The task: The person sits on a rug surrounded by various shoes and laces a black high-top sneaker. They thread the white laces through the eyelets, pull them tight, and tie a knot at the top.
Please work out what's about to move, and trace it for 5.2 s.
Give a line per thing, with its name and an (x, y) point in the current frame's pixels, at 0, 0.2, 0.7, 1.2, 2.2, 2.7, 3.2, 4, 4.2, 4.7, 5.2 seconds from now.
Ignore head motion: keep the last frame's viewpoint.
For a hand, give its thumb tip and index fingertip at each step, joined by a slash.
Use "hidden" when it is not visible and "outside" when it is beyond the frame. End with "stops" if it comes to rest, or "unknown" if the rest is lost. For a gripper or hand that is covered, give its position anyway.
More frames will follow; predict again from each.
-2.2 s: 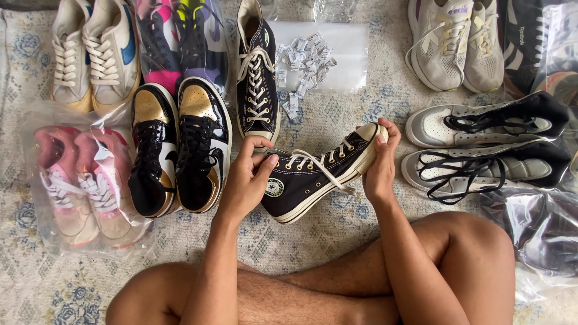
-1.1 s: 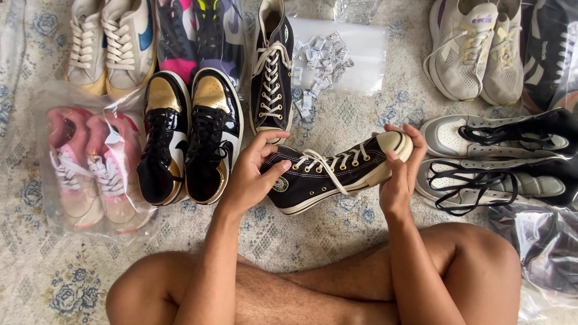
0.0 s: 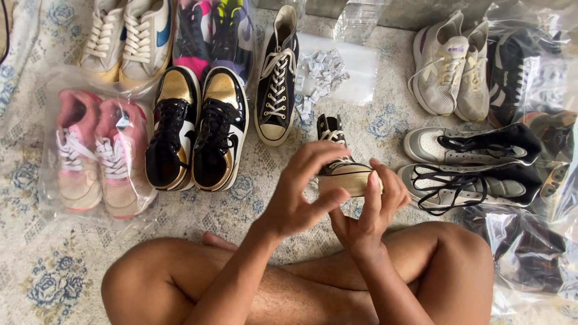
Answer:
black high-top canvas sneaker with white laces: (341, 162) (343, 157) (325, 158) (317, 144) (302, 142) (315, 155) (315, 155) (306, 158) (304, 159) (302, 169) (302, 169)
left hand: (349, 194)/(353, 152) (336, 182)/(349, 167) (287, 150)/(302, 128) (301, 144)/(264, 112) (267, 129)/(242, 107) (237, 123)/(243, 111) (242, 121)/(247, 105) (242, 123)/(242, 103) (244, 124)/(243, 101) (256, 126)/(252, 103) (263, 129)/(257, 102)
right hand: (338, 186)/(372, 171) (334, 194)/(360, 171) (314, 189)/(327, 167) (319, 197)/(326, 161) (349, 156)/(358, 153) (369, 152)/(369, 142) (383, 150)/(375, 161) (378, 153)/(371, 157) (375, 148)/(393, 138) (349, 160)/(353, 162) (352, 163)/(354, 165)

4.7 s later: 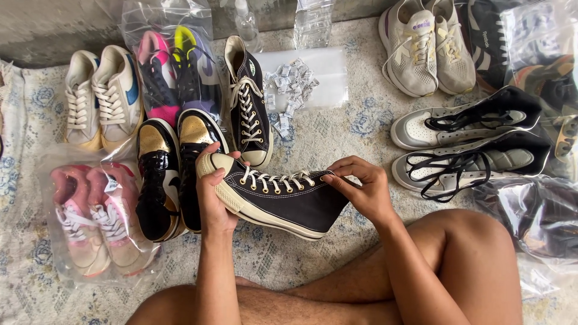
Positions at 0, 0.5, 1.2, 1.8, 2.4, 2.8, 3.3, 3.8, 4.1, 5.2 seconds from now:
black high-top canvas sneaker with white laces: (278, 199) (279, 198) (279, 201) (279, 205) (275, 204) (275, 205) (281, 200) (290, 194) (298, 186) (341, 162)
left hand: (220, 169)/(215, 145) (227, 170)/(219, 143) (219, 169)/(219, 147) (217, 167)/(220, 150) (212, 165)/(216, 150) (214, 165)/(217, 149) (216, 163)/(218, 144) (241, 173)/(239, 144) (285, 202)/(252, 144) (312, 208)/(300, 154)
right hand: (325, 178)/(330, 179) (331, 179)/(334, 180) (328, 185)/(334, 177) (327, 183)/(330, 176) (324, 185)/(320, 178) (317, 189)/(322, 174) (325, 182)/(338, 176) (337, 174)/(353, 173) (351, 164)/(366, 165) (354, 162)/(347, 150)

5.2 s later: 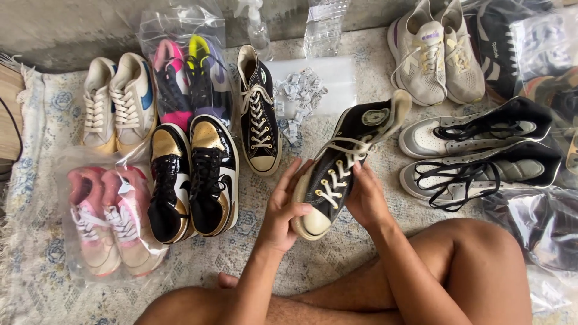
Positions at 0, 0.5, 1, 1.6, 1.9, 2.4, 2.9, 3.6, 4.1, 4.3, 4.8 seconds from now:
black high-top canvas sneaker with white laces: (343, 165) (329, 190) (335, 176) (326, 175) (315, 187) (313, 189) (319, 180) (317, 190) (311, 203) stops
left hand: (315, 208)/(304, 157) (318, 191)/(281, 145) (316, 229)/(310, 245) (294, 217)/(296, 204) (315, 184)/(294, 182) (303, 182)/(305, 192) (314, 213)/(319, 227) (307, 180)/(288, 166) (291, 184)/(299, 190) (296, 183)/(296, 191) (301, 175)/(301, 158)
right hand: (357, 166)/(350, 154) (340, 178)/(327, 173) (355, 160)/(335, 166) (352, 161)/(334, 161) (330, 168)/(327, 154) (323, 168)/(321, 156) (329, 165)/(323, 154) (328, 167)/(324, 151) (318, 182)/(320, 166) (306, 188)/(325, 157) (321, 181)/(306, 169)

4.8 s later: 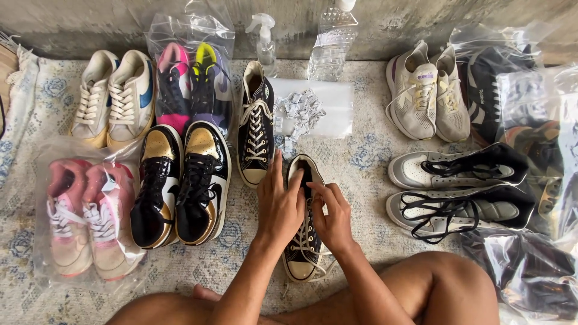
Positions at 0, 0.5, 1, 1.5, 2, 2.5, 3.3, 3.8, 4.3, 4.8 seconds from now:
black high-top canvas sneaker with white laces: (304, 221) (304, 221) (302, 221) (299, 217) (298, 214) (302, 208) stops
left hand: (300, 188)/(301, 173) (298, 196)/(304, 176) (305, 198)/(307, 199) (295, 201)/(300, 197) (294, 183)/(297, 187) (296, 190)/(296, 191) (296, 183)/(294, 184) (290, 192)/(296, 184) (294, 189)/(298, 181) (293, 190)/(301, 180)
right hand: (318, 197)/(306, 183) (319, 201)/(308, 179) (310, 208)/(305, 184) (309, 197)/(308, 196) (311, 189)/(310, 187) (317, 189)/(312, 186) (321, 183)/(312, 180) stops

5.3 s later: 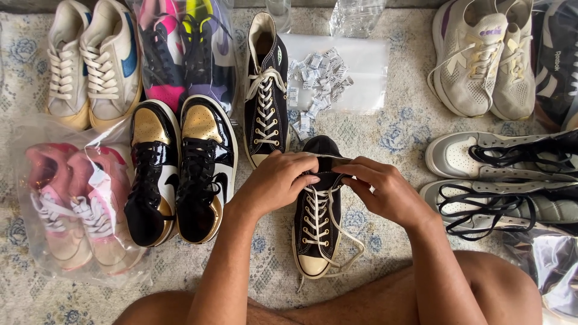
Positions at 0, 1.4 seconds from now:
left hand: (313, 177)/(321, 165) (328, 185)/(323, 177)
right hand: (346, 182)/(335, 173) (348, 166)/(345, 149)

